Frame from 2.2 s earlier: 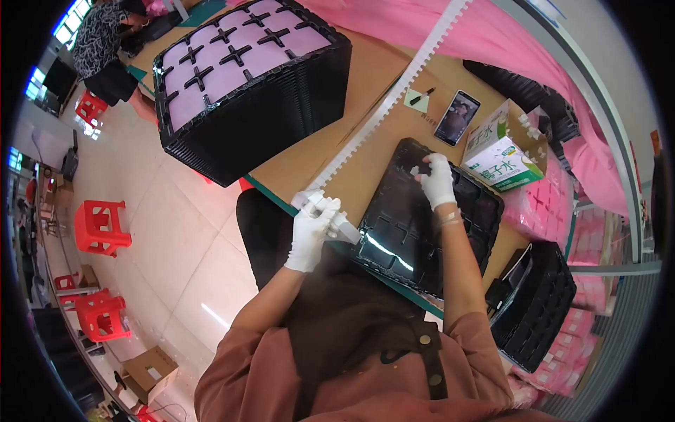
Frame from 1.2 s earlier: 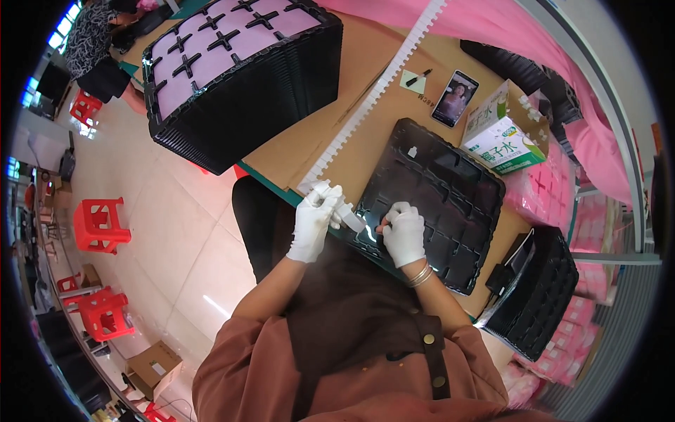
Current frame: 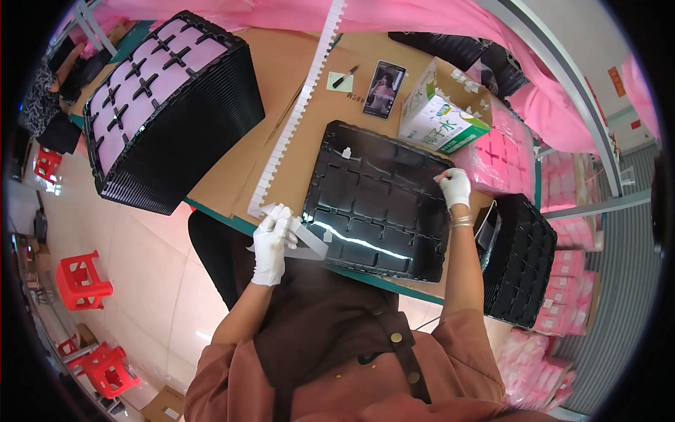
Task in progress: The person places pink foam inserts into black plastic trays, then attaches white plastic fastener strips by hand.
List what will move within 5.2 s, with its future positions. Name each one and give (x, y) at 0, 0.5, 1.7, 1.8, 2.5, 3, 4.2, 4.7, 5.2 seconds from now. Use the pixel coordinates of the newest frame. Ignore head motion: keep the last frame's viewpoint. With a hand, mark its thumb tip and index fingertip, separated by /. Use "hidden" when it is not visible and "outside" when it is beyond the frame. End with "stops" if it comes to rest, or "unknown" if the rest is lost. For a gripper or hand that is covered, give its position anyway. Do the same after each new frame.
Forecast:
left hand: (285, 213)/(288, 207) (310, 217)/(311, 210) (312, 226)/(312, 217) (311, 226)/(311, 218) (311, 227)/(310, 219) (311, 227)/(310, 218) (313, 229)/(314, 225) (318, 229)/(318, 226) (318, 230)/(319, 228)
right hand: (440, 179)/(444, 180) (368, 207)/(370, 199) (431, 249)/(431, 245) (433, 254)/(428, 247) (424, 252)/(427, 247) (431, 255)/(428, 252) (445, 185)/(441, 183) (362, 150)/(357, 151) (357, 152)/(358, 151)

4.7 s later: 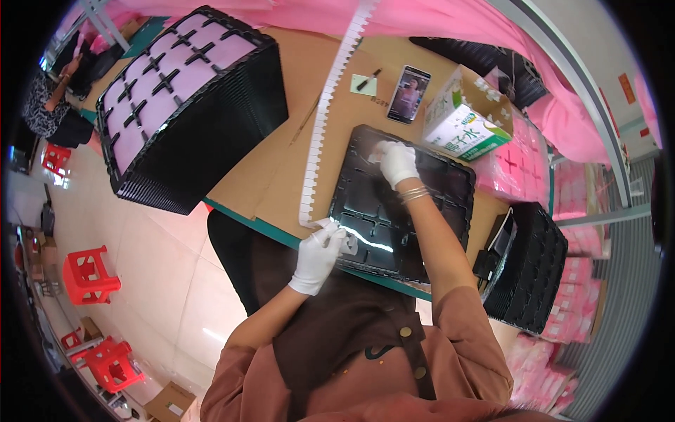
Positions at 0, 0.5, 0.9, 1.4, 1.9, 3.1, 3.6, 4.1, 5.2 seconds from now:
long white strip of adhesive tabs: (319, 129) (311, 131) (310, 138) (315, 139) (311, 143) (345, 123) (365, 135) stops
pink foam insert: hidden hidden hidden hidden hidden hidden (522, 152) (515, 165) (393, 208)
left hand: (340, 233)/(339, 230) (340, 234)/(341, 232) (318, 230)/(320, 227) (303, 241)/(305, 232) (329, 246)/(330, 243) (260, 242)/(264, 238) (207, 247)/(192, 239) (427, 210)/(436, 224) (350, 187)/(337, 168)
right hand: (383, 154)/(377, 155) (377, 156)/(379, 155) (436, 139)/(430, 135) (426, 161)/(417, 157) (367, 241)/(359, 237) (525, 127)/(523, 123) (499, 168)/(499, 165) (524, 200)/(523, 194) (445, 216)/(452, 225)

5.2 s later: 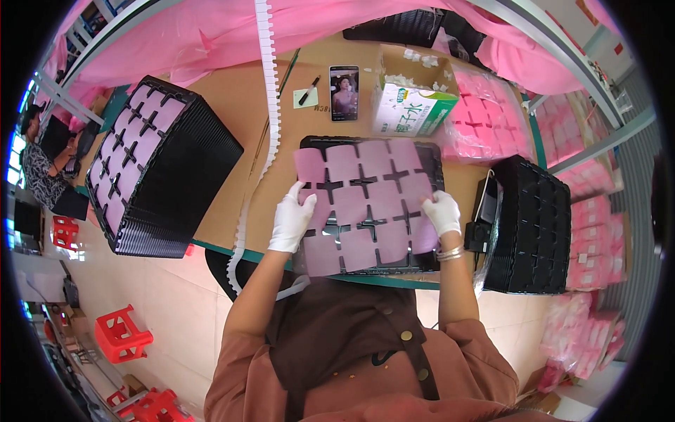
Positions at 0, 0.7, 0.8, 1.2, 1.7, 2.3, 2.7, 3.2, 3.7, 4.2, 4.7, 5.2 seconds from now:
long white strip of adhesive tabs: (271, 153) (271, 153) (271, 153) (271, 153) (271, 153) (271, 153) (271, 153) (271, 153) (271, 153) (271, 153) (223, 182) (224, 164)
black plastic tray: (369, 206) (369, 206) (369, 206) (369, 206) (369, 206) (369, 206) (369, 206) (345, 186) (126, 157) (137, 152) stops
pink foam insert: (364, 206) (374, 206) (373, 206) (374, 205) (372, 205) (373, 204) (369, 205) (346, 186) (121, 160) (134, 152) stops
left hand: (314, 198)/(299, 182) (322, 189)/(308, 172) (321, 188)/(307, 171) (320, 187)/(306, 171) (370, 186)/(358, 166) (340, 215)/(335, 191) (302, 258)/(300, 239) (263, 264)/(247, 252) (99, 231)/(102, 228) (119, 247)/(131, 240) (238, 264)/(244, 268) (247, 253)/(258, 245)
right hand: (421, 200)/(433, 206) (432, 199)/(440, 201) (431, 198)/(440, 197) (435, 187)/(443, 184) (408, 164)/(405, 160) (425, 194)/(427, 189) (438, 235)/(441, 237) (468, 224)/(454, 220) (328, 249)/(325, 245) (325, 241)/(326, 238) (285, 270)/(282, 261) (285, 269)/(287, 270)

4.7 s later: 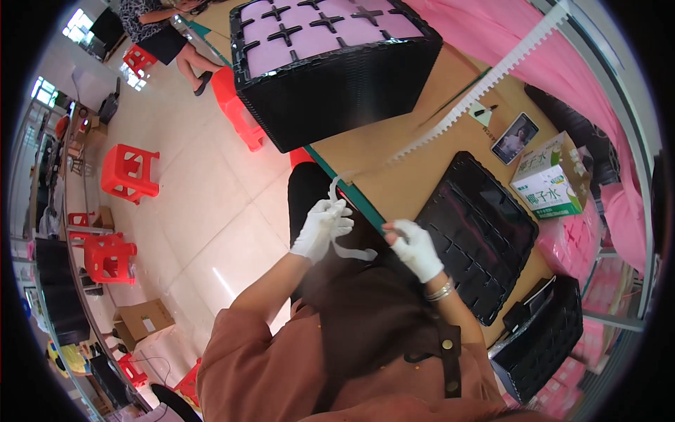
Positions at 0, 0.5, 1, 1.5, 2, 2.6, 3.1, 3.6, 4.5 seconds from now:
long white strip of adhesive tabs: (435, 132) (445, 119) (455, 128) (460, 121) (451, 122) (450, 126) (452, 132) (460, 134) (464, 149)
small white adhesive tab: hidden hidden (402, 226) (463, 185) (469, 181) stops
small white adhesive tab: hidden hidden hidden hidden hidden hidden (421, 229) (442, 244) (528, 233)
left hand: (341, 200)/(340, 206) (368, 199)/(381, 199) (394, 216)/(394, 212) (387, 203)/(387, 204) (398, 208)/(398, 207) (399, 205)/(400, 212) (410, 221)/(411, 219) (405, 210)/(407, 214) (426, 228)/(426, 230)
right hand: (388, 238)/(387, 228) (395, 238)/(389, 239) (400, 236)/(402, 234) (466, 186)/(469, 186) (443, 196)/(448, 193) (420, 246)/(428, 244) (418, 236)/(421, 229) (446, 247)/(449, 243) (430, 239)/(431, 237)

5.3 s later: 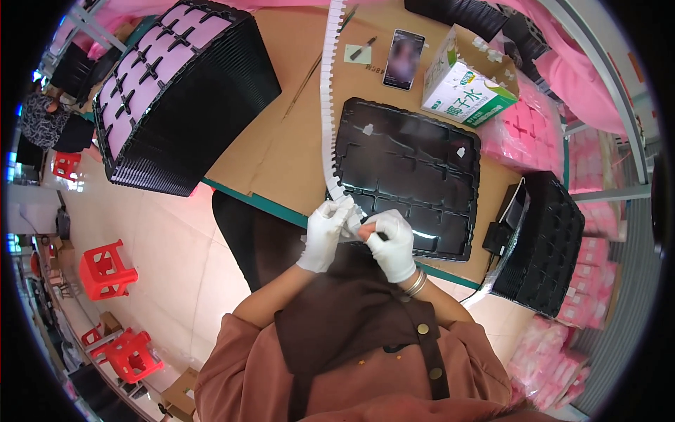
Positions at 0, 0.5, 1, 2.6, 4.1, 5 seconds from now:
long white strip of adhesive tabs: (327, 121) (324, 125) (327, 108) (328, 113) (325, 99) (319, 103)
small white adhesive tab: (359, 228) (448, 221) hidden (449, 231) hidden hidden
left hand: (349, 203)/(348, 209) (334, 197)/(335, 199) (340, 198)/(338, 206) (337, 206)/(336, 209) (341, 209)/(337, 211) (347, 212)/(344, 215)
right hand: (363, 233)/(368, 230) (451, 224)/(454, 222) (513, 95)/(515, 96) (450, 232)/(460, 222) (464, 151)/(465, 149) (372, 129)/(375, 128)

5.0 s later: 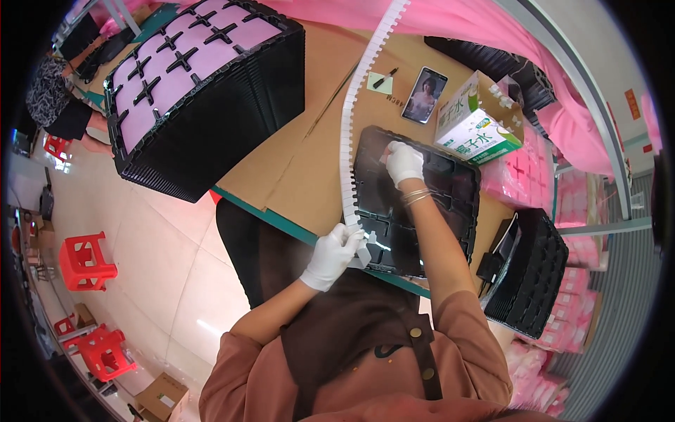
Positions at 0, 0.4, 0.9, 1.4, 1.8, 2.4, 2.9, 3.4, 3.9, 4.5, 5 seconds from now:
long white strip of adhesive tabs: (347, 129) (344, 140) (345, 142) (342, 132) (354, 116) (327, 117) stops
pink foam insert: hidden hidden hidden hidden hidden (529, 160) (528, 160) (529, 173) (429, 221) (398, 201) (397, 199)
left hand: (359, 236)/(355, 239) (358, 233)/(356, 237) (358, 234)/(354, 237) (348, 231)/(345, 235) (275, 215)/(274, 223) (203, 217)/(192, 210) (386, 203)/(380, 192) (466, 185)/(472, 211) (396, 199)/(393, 194) (361, 198)/(348, 177) (359, 194)/(341, 168)
right hand: (385, 159)/(388, 158) (389, 219)/(390, 221) (375, 235)/(375, 232) (502, 144)/(500, 146) (515, 116)/(517, 112) (506, 176)/(507, 173) (506, 176)/(508, 175) (535, 188)/(534, 188) (483, 227)/(484, 219) (439, 201)/(454, 195) (442, 196)/(448, 199)

